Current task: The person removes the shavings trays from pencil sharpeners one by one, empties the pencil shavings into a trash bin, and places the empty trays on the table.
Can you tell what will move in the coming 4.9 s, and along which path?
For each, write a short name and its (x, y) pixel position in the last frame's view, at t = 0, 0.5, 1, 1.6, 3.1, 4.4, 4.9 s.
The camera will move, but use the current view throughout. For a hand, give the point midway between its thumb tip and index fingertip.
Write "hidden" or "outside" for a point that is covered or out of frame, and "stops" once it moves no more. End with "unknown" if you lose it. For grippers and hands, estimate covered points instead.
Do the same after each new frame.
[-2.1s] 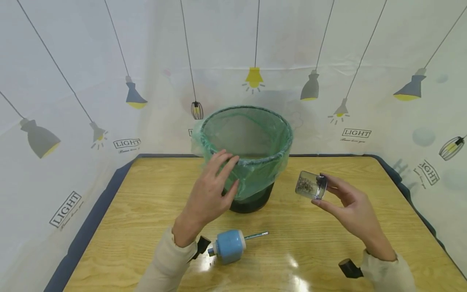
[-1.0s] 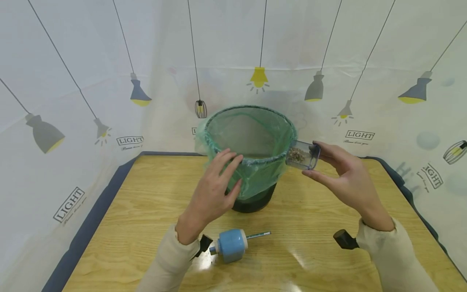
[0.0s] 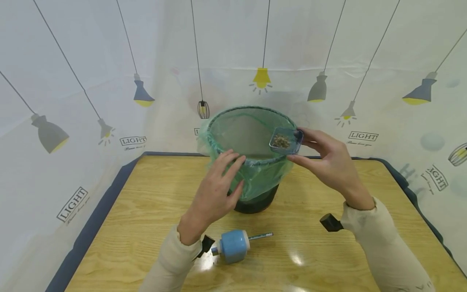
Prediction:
clear plastic shavings tray: (286, 141) (278, 137) (270, 134) (264, 132) (262, 132) (259, 133) (257, 131)
right hand: (291, 144) (283, 140) (275, 137) (269, 135) (266, 135) (263, 137) (261, 138)

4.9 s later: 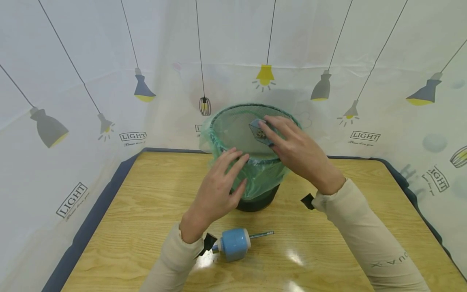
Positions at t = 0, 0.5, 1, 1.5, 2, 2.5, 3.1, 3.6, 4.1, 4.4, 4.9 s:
clear plastic shavings tray: (260, 130) (259, 130) (257, 129) (255, 128) (254, 128) (257, 129) (270, 127) (287, 130) (297, 142) (308, 152) (316, 171)
right hand: (265, 137) (264, 137) (266, 135) (266, 138) (265, 138) (266, 133) (275, 130) (291, 134) (300, 144) (311, 154) (320, 173)

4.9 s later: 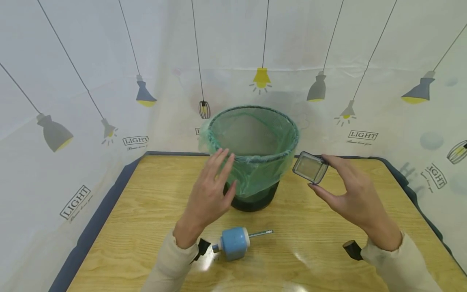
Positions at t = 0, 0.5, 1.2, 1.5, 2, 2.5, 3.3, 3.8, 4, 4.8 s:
clear plastic shavings tray: (310, 168) (313, 179) (309, 197) (308, 203) (307, 209) (304, 216) (298, 226) (296, 228) (296, 231) (294, 234)
left hand: (235, 167) (230, 171) (221, 177) (217, 177) unknown
right hand: (314, 170) (315, 181) (312, 198) (311, 203) (309, 209) (306, 215) (301, 224) (298, 227) (298, 228) (296, 231)

